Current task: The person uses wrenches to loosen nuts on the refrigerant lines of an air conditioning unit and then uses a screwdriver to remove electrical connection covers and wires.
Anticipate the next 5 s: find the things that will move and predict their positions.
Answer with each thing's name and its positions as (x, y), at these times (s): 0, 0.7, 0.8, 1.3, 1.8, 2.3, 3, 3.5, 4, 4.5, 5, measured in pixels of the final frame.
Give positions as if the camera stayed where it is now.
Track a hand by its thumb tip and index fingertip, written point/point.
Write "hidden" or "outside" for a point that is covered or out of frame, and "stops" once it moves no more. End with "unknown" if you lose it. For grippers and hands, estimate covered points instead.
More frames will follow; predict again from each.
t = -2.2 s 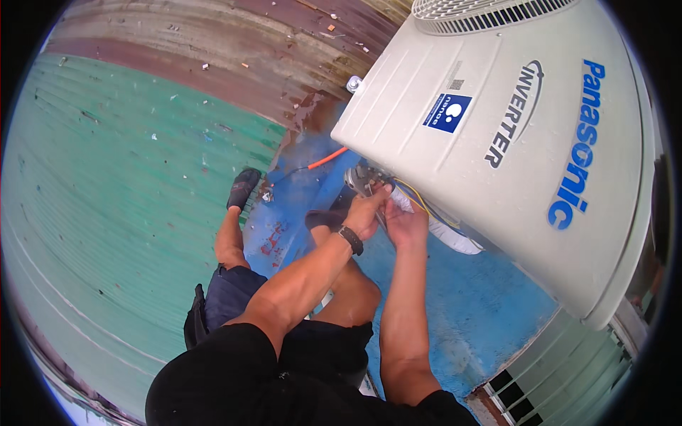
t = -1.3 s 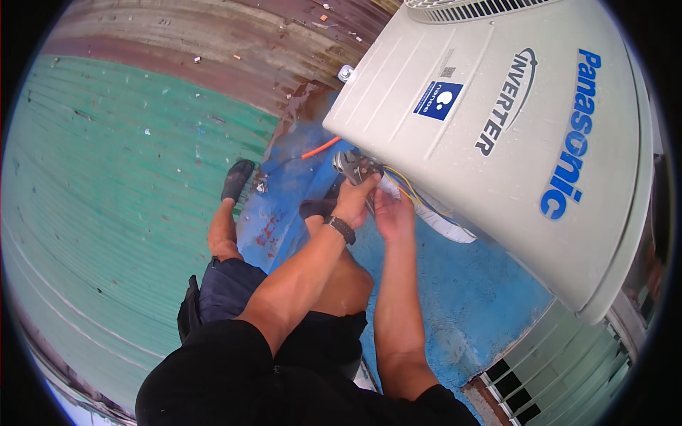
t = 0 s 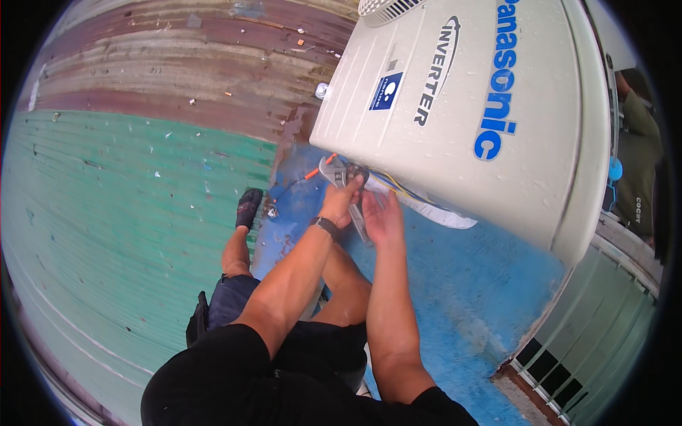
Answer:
large adjustable wrench: (347, 199) (349, 196) (348, 195) (349, 193) (345, 192) (343, 191) (337, 218) (363, 209) (361, 203) (357, 196) (358, 190)
small adjustable wrench: hidden hidden hidden hidden hidden (328, 169) (330, 204) (334, 176) (329, 162) (330, 164) (319, 180)
left hand: (364, 177)/(361, 178) (368, 175)/(362, 175) (364, 173)/(357, 172) (365, 172)/(358, 172) (364, 174)/(356, 177) (356, 171)/(351, 175) (334, 214)/(328, 214) (356, 178)/(351, 172) (361, 168)/(351, 163) (354, 171)/(347, 173) (334, 186)/(333, 189)
right hand: (391, 188)/(377, 191) (379, 202)/(383, 198) (375, 202)/(380, 199) (360, 213)/(367, 204) (352, 217)/(360, 204) (349, 217)/(357, 204) (329, 225)/(344, 209) (356, 209)/(366, 205) (356, 207)/(364, 201) (350, 200)/(359, 196) (352, 188)/(366, 187)

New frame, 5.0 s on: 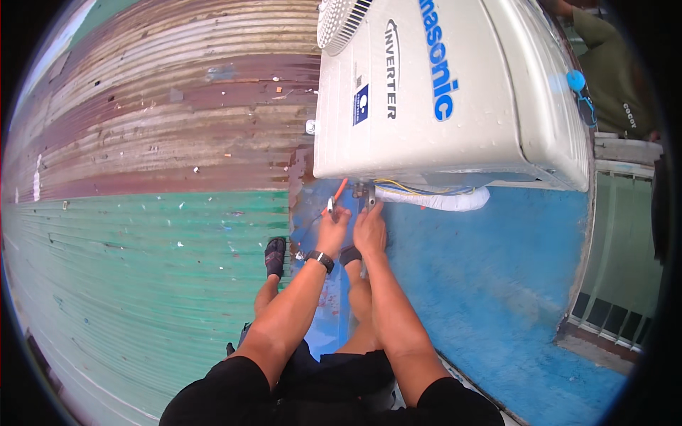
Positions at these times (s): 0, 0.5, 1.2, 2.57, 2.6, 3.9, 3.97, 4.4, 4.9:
large adjustable wrench: (370, 207) (374, 203) (376, 204) (371, 210) (371, 209) (370, 210) (369, 210) (370, 208) (379, 240)
small adjustable wrench: (331, 209) (349, 193) stops
left hand: (347, 210)/(347, 213) (365, 189)/(367, 190) (368, 191)/(366, 191) (366, 193)/(367, 194) (366, 192)/(367, 194) (364, 189)/(365, 192) (364, 189)/(364, 191) (362, 190)/(362, 190) (361, 189)/(360, 187)

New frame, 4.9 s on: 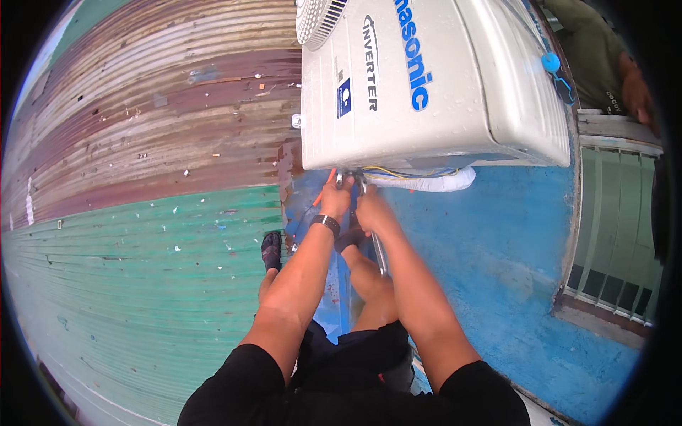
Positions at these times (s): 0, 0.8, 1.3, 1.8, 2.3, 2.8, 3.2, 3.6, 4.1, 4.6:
large adjustable wrench: (373, 226) (358, 194) (359, 197) (355, 195) (354, 209) stops
right hand: (360, 199)/(371, 195) (350, 194)/(360, 190) (348, 201)/(361, 197) (349, 196)/(359, 197) (348, 232)/(351, 236) stops

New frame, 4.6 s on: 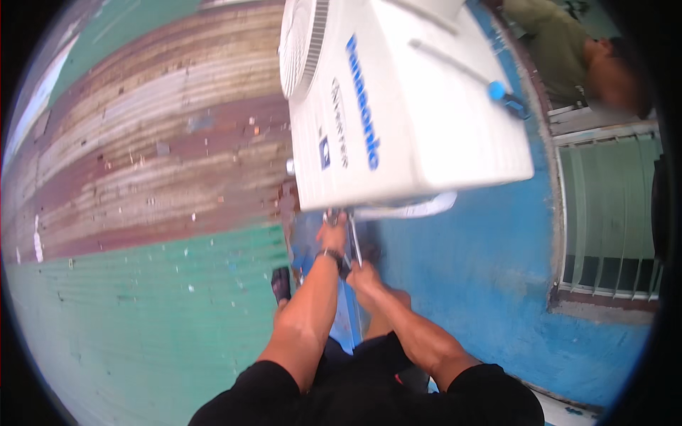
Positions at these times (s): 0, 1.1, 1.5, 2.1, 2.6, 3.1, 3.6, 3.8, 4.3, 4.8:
large adjustable wrench: (355, 241) (466, 255) (578, 145) (571, 96) hidden hidden hidden hidden hidden hidden
small adjustable wrench: (331, 218) (469, 237) (582, 104) hidden hidden hidden hidden hidden hidden hidden
blue and black screwdriver: (488, 85) (488, 85) (488, 85) (488, 85) (483, 86) (496, 119) (427, 271) (417, 257) (407, 253) (411, 255)
left hand: (343, 211)/(341, 212) (486, 247)/(471, 247) (600, 139)/(572, 127) (489, 96)/(492, 76) (476, 85)/(476, 82) (480, 120)/(486, 116) (409, 249)/(407, 241) (408, 201)/(410, 196) (405, 198)/(400, 186) (407, 195)/(408, 199)
right hand: (352, 260)/(357, 267) (451, 287)/(457, 281) (574, 168)/(571, 172) (569, 89)/(566, 94) (591, 86)/(590, 58) (608, 107)/(618, 95) (422, 298)/(420, 293) (418, 283)/(415, 279) (406, 278)/(404, 273) (408, 275)/(411, 267)

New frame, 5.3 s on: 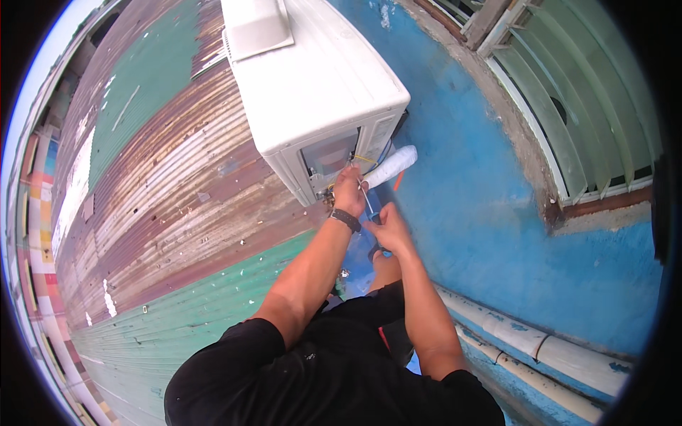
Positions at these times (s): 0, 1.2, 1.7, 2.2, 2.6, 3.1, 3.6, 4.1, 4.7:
blue and black screwdriver: (369, 203) (377, 213) (374, 229) (365, 255) (342, 223) (340, 223) (340, 222) (337, 221) (343, 219)
left hand: (352, 163)/(356, 164) (355, 156)/(359, 156) (353, 169)/(358, 170) (290, 70)/(279, 73) (302, 110)/(295, 118) (322, 185)/(320, 179) (321, 185)/(318, 176) (323, 184)/(318, 176) (325, 176)/(328, 179)
right hand: (369, 219)/(374, 217) (364, 193)/(369, 194) (364, 211)/(372, 209) (359, 234)/(354, 232) (334, 208)/(331, 202) (332, 206)/(329, 200) (332, 208)/(327, 201) (332, 207)/(327, 203) (334, 209)/(334, 204)

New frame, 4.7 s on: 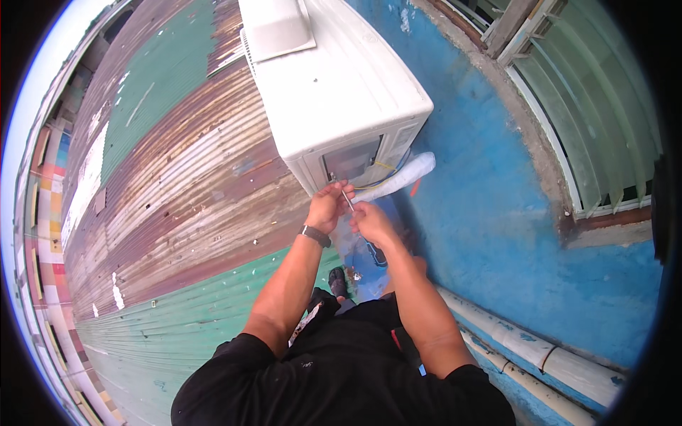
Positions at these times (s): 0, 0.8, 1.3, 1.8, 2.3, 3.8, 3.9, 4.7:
blue and black screwdriver: (360, 225) (360, 231) (360, 233) (352, 208) (348, 201) (348, 198) (345, 201) (420, 104)
gray metal terminal cover: (352, 160) (352, 160) (352, 160) (355, 158) (350, 162) (352, 157) (348, 159) (385, 65)
left hand: (344, 181)/(347, 184) (340, 176)/(341, 178) (338, 182)/(342, 183) (316, 167)/(313, 166) (309, 90)/(307, 88) (316, 235)/(316, 233) (315, 235)/(314, 234) (319, 262)/(319, 261)
right hand: (351, 215)/(352, 210) (349, 212)/(354, 209) (348, 218)/(356, 213) (362, 171)/(359, 175) (360, 171)/(363, 177) (361, 176)/(360, 180) (360, 177)/(359, 182) (423, 63)/(423, 67)

